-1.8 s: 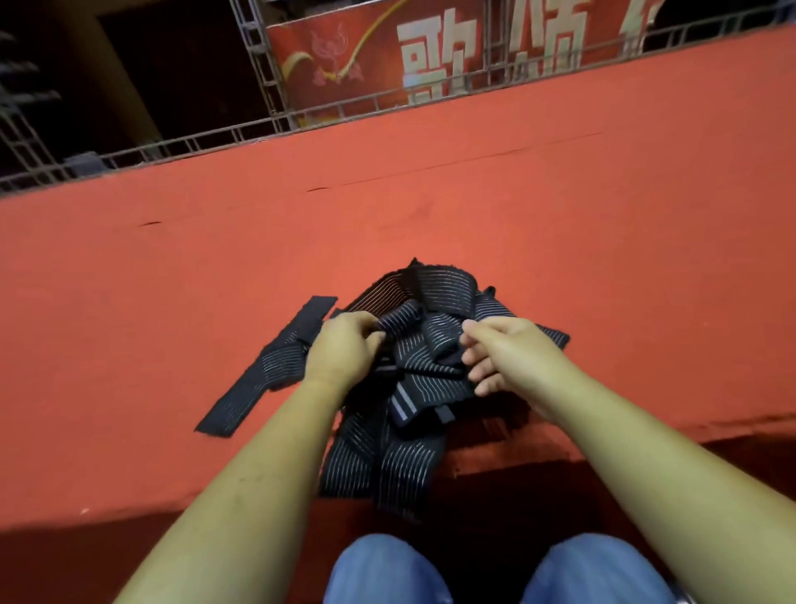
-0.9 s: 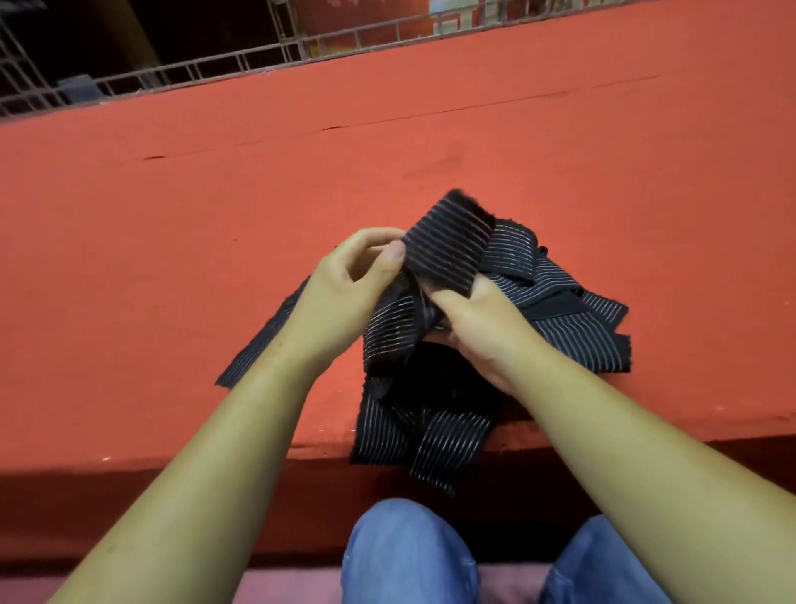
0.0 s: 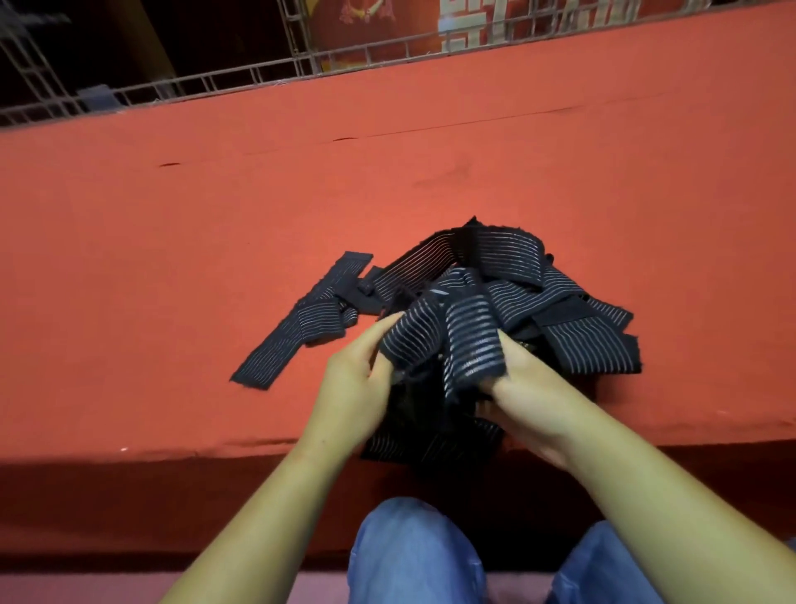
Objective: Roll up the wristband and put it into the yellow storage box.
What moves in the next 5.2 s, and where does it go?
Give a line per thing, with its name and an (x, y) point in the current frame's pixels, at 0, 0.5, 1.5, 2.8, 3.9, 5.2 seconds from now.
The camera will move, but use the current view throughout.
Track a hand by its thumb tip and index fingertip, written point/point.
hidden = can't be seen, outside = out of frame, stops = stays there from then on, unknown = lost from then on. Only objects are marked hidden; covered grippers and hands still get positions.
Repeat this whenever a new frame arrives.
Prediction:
black striped wristband: (448, 334) (432, 380) (438, 428) (460, 495) (528, 545) outside
black striped elastic strap: (302, 320) (302, 320) (302, 320) (324, 370) (402, 495) (457, 598)
left hand: (390, 345)/(407, 315) (364, 333)/(383, 318) (334, 359)/(335, 351) (318, 386)/(323, 399) (424, 507)/(426, 523) (421, 448)/(431, 436)
right hand: (441, 374)/(433, 340) (477, 445)/(432, 373) (419, 401)/(418, 415) (457, 430)/(430, 422) (512, 458)/(492, 485) (491, 570)/(462, 554)

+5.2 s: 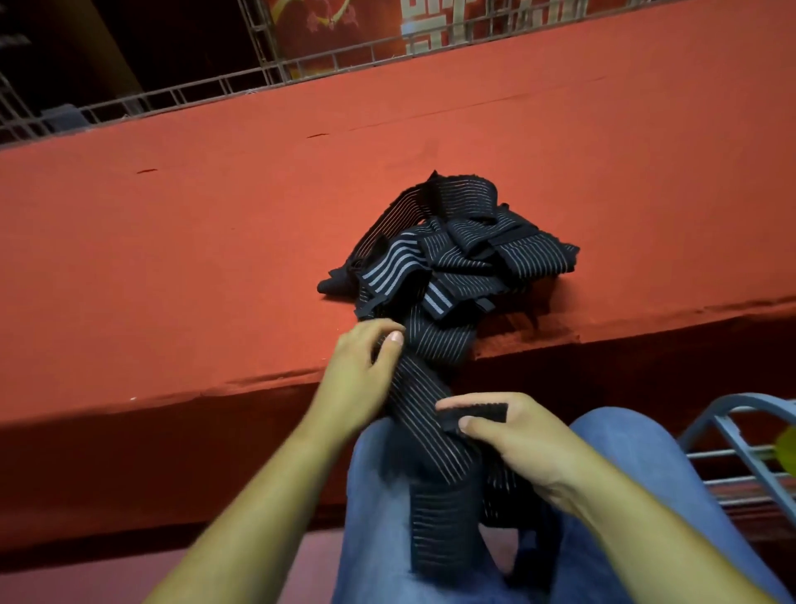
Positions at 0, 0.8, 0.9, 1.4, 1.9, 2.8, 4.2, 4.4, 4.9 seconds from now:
black striped wristband: (495, 467) (526, 488) (525, 488) (532, 476) (533, 477) (501, 476) (494, 489) (494, 489) (498, 481)
left hand: (397, 335)/(406, 333) (466, 536)/(495, 465) (463, 538)/(486, 463) (458, 490)/(467, 468) (460, 467)/(479, 496) (446, 451)/(452, 430) (461, 439)/(464, 440) (458, 439)/(464, 441) (457, 438)/(450, 424)
right hand: (462, 426)/(436, 411) (522, 441)/(497, 414) (525, 431)/(500, 407) (544, 417)/(523, 390) (550, 417)/(533, 387) (551, 416)/(546, 415) (525, 424)/(485, 423) (523, 422)/(483, 422) (518, 431)/(484, 427)

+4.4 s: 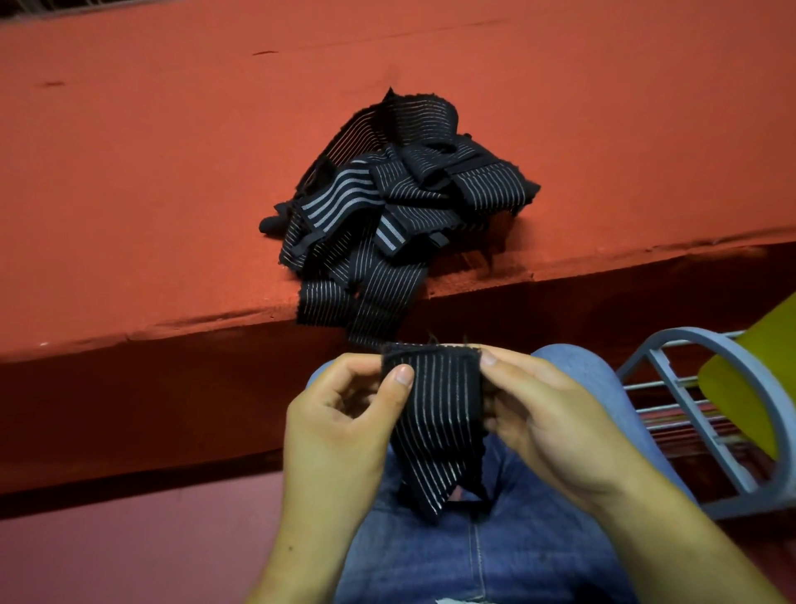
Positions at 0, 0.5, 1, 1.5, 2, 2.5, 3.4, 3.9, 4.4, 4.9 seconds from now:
black striped wristband: (438, 417) (443, 410) (451, 410) (450, 408) (449, 400) (462, 395) (459, 389) (458, 383) (464, 378) (479, 308)
left hand: (403, 369)/(409, 370) (402, 368)/(394, 354) (413, 364)/(421, 362) (432, 352)/(434, 357) (425, 338)/(437, 327) (432, 376)/(446, 354) (438, 378)/(432, 335) (430, 357)/(433, 325) (425, 363)/(441, 331) (449, 393)/(460, 404)
right hand: (471, 350)/(430, 351) (465, 360)/(431, 357) (477, 334)/(440, 357) (465, 358)/(436, 356) (462, 362)/(444, 379) (496, 350)/(453, 353) (479, 347)/(449, 348) (487, 337)/(459, 378) (488, 334)/(459, 335) (526, 233)/(494, 229)

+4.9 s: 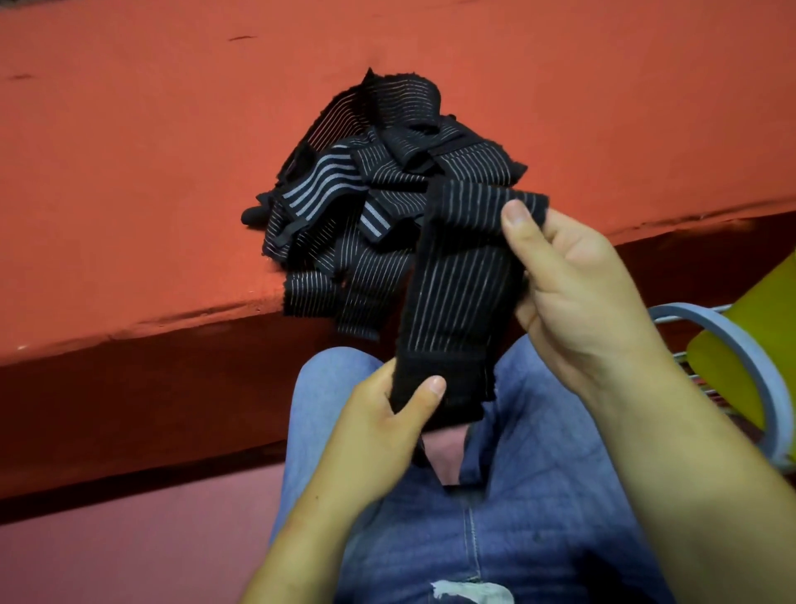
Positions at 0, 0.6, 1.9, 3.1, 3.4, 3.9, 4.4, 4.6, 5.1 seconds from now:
black striped wristband: (463, 293) (464, 290) (450, 364) (448, 362) (448, 361) (451, 367) (441, 361) (442, 364) (448, 362)
left hand: (436, 380)/(447, 391) (399, 333)/(388, 310) (417, 347)/(424, 316) (422, 340)/(421, 311) (420, 340)/(418, 305) (417, 356)/(423, 324) (413, 337)/(407, 287) (413, 338)/(410, 288) (428, 349)/(430, 315)
right hand: (507, 213)/(474, 210) (495, 232)/(464, 228) (484, 290)/(441, 331) (459, 325)/(440, 323) (467, 320)/(437, 338) (476, 306)/(438, 342) (452, 347)/(432, 335) (445, 337)/(425, 334) (459, 332)/(434, 332)

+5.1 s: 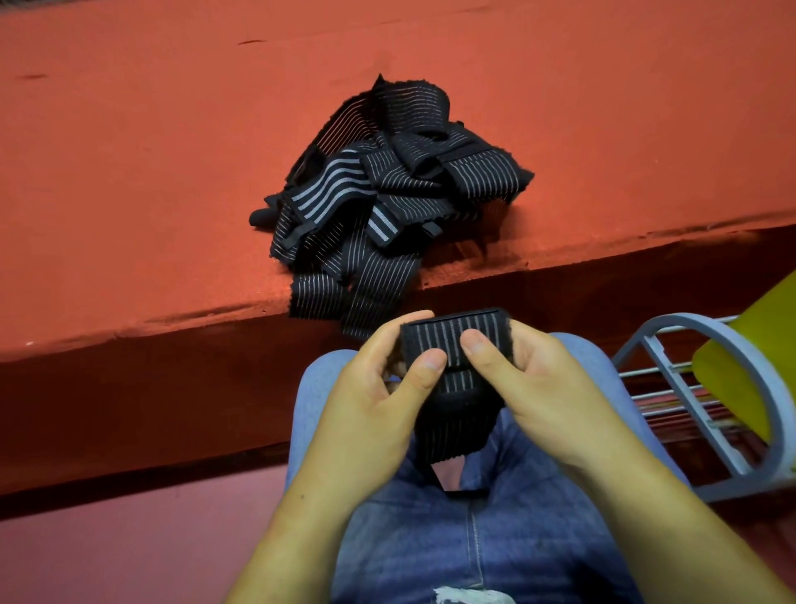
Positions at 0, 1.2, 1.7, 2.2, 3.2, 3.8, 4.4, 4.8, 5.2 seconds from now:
left hand: (436, 354)/(438, 320) (450, 375)/(438, 316) (433, 352)/(419, 301) (438, 360)/(427, 316) (432, 365)/(430, 323) (440, 353)/(426, 304) (438, 352)/(424, 301) (433, 360)/(435, 331) (436, 356)/(442, 332)
right hand: (467, 337)/(442, 336) (481, 332)/(444, 332) (459, 341)/(439, 334) (469, 340)/(442, 333) (504, 310)/(432, 340) (472, 333)/(434, 345) (460, 336)/(437, 334) (468, 334)/(439, 341) (469, 338)/(448, 335)

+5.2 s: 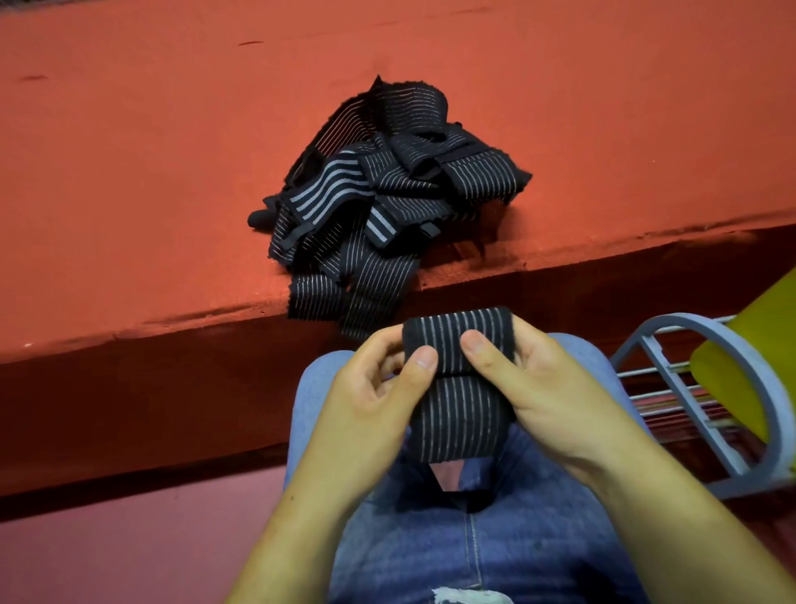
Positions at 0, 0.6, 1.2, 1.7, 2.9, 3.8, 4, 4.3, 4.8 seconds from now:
black striped wristband: (459, 374) (462, 371) (476, 350) (480, 349) (478, 350) (454, 372) (453, 370) (456, 372) (447, 359)
left hand: (433, 357)/(440, 333) (443, 366)/(440, 321) (453, 387)/(414, 338) (435, 394)/(421, 356) (468, 404)/(433, 325) (432, 332)/(415, 295) (430, 331)/(412, 295) (426, 354)/(436, 331) (419, 372)/(423, 324)
right hand: (467, 339)/(446, 336) (470, 314)/(433, 339) (493, 301)/(473, 314) (506, 307)/(483, 308) (491, 299)/(478, 304) (461, 366)/(447, 324) (447, 337)/(448, 320) (452, 335)/(451, 322) (459, 329)/(431, 341)

